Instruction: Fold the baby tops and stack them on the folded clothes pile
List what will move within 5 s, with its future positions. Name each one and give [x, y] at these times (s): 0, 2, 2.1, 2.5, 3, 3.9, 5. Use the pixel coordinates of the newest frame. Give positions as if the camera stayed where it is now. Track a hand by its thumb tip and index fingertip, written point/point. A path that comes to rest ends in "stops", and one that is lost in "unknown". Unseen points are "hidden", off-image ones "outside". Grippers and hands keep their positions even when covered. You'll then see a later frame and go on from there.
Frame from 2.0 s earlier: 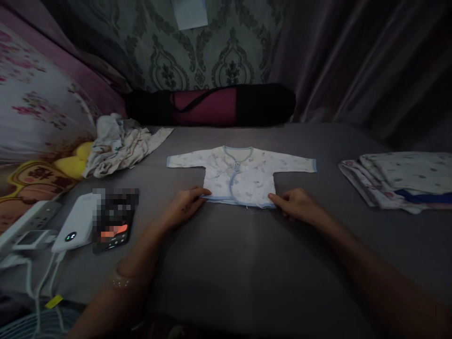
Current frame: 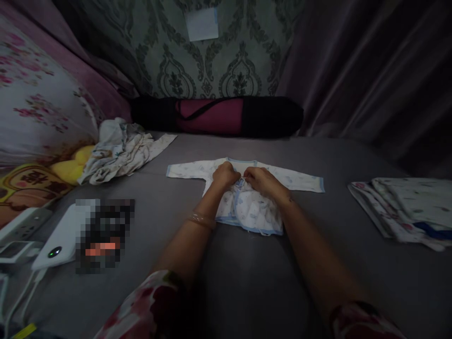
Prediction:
right hand: [247, 179]/[244, 179] [239, 183]/[241, 179] [238, 182]/[241, 176] [229, 184]/[236, 172] [219, 189]/[224, 177] [208, 207]/[210, 204] [253, 190]/[242, 189]

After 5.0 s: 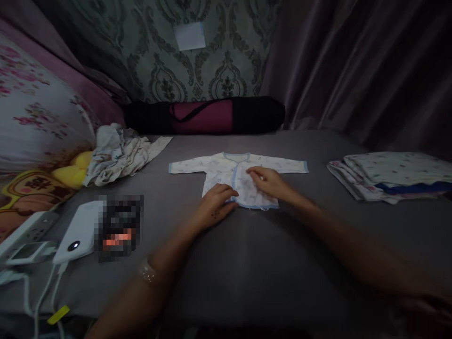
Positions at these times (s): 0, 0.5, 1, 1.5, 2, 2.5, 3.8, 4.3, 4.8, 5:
left hand: [237, 204]/[240, 198] [238, 206]/[241, 204] [235, 205]/[239, 204] [237, 205]/[239, 203] [237, 206]/[240, 200] [236, 208]/[240, 200] [234, 207]/[241, 200] [235, 206]/[240, 200] [236, 206]/[238, 207] [237, 206]/[237, 208]
right hand: [251, 173]/[241, 175] [251, 179]/[250, 168] [247, 202]/[242, 186] [254, 207]/[243, 198] [248, 174]/[249, 176] [233, 164]/[234, 165] [245, 168]/[240, 165] [240, 162]/[237, 161] [240, 166]/[238, 164] [234, 177]/[237, 167]

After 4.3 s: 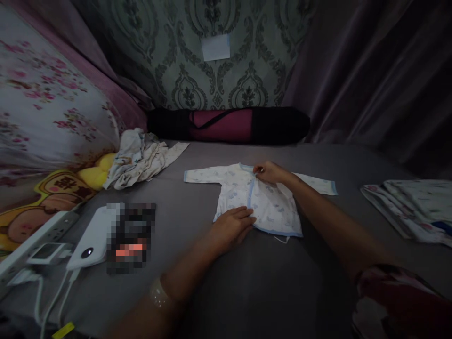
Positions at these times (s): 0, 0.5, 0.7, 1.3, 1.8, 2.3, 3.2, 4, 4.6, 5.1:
left hand: [252, 227]/[258, 220] [255, 228]/[255, 228] [255, 228]/[254, 229] [236, 219]/[248, 213] [251, 228]/[254, 219] [252, 230]/[257, 224] [247, 218]/[247, 206] [238, 214]/[238, 201] [250, 201]/[254, 190] [284, 186]/[284, 176]
right hand: [258, 175]/[254, 173] [258, 180]/[255, 177] [251, 192]/[254, 180] [241, 236]/[245, 212] [269, 200]/[269, 190] [258, 178]/[264, 170] [242, 173]/[243, 163] [233, 187]/[234, 175] [327, 177]/[326, 175] [329, 185]/[328, 188]

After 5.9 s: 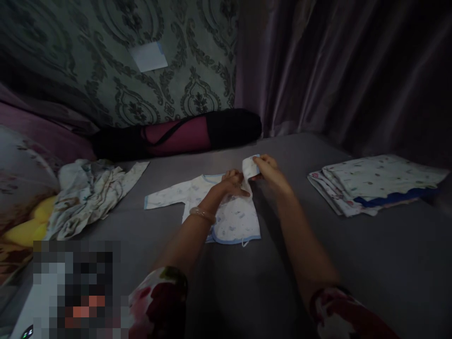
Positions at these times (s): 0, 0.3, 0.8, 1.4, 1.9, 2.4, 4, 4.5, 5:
white baby top with blue trim: [221, 206] [221, 206] [220, 206] [219, 206] [219, 206] [216, 207] [211, 208] [214, 208] [217, 208]
left hand: [250, 196]/[245, 179] [239, 192]/[237, 179] [215, 179]/[214, 179] [213, 183]/[214, 178] [212, 190]/[215, 182] [172, 187]/[170, 186] [165, 168]/[165, 173] [200, 171]/[206, 175] [194, 193]/[198, 182]
right hand: [252, 158]/[252, 158] [243, 162]/[243, 164] [241, 164]/[232, 166] [230, 182]/[234, 173] [231, 185]/[237, 174] [209, 194]/[210, 184] [201, 182]/[200, 177] [224, 173]/[212, 182] [222, 182]/[221, 179]

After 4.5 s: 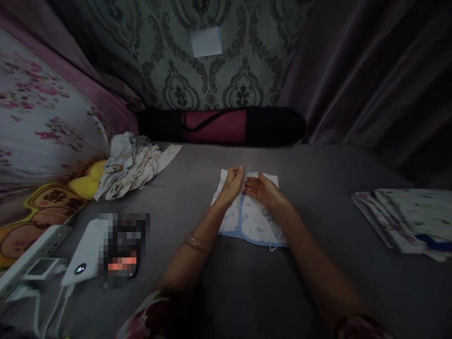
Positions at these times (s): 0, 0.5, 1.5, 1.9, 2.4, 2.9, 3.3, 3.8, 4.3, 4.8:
left hand: [237, 165]/[241, 170] [224, 185]/[228, 175] [224, 184]/[228, 176] [236, 185]/[237, 175] [239, 185]/[233, 176] [238, 186]/[231, 176] [238, 187]/[230, 177] [232, 218]/[230, 201] [207, 240]/[216, 226] [207, 229]/[216, 224]
right hand: [260, 172]/[244, 178] [254, 180]/[252, 177] [263, 186]/[258, 185] [242, 187]/[241, 176] [247, 186]/[249, 176] [257, 182]/[266, 174] [257, 185]/[264, 176] [258, 240]/[257, 218] [289, 270]/[273, 257] [292, 247]/[278, 237]

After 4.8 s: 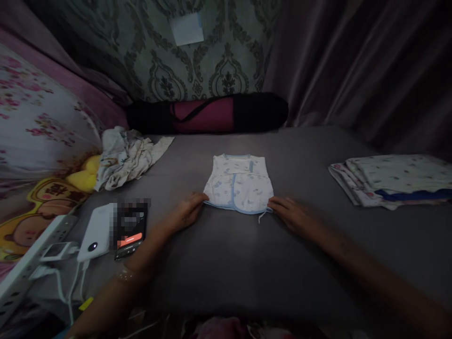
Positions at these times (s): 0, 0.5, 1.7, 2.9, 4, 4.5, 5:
white baby top with blue trim: [239, 184] [239, 184] [241, 166] stops
left hand: [203, 204]/[211, 200] [211, 200]/[214, 199] [216, 155]/[218, 156] [213, 155]/[213, 160] [236, 167]/[233, 160] [236, 165]/[235, 160] [231, 164]/[227, 158]
right hand: [277, 212]/[265, 206] [277, 208]/[267, 204] [263, 161]/[261, 160] [265, 155]/[267, 160] [238, 170]/[237, 160] [238, 168]/[235, 159] [241, 166]/[240, 158]

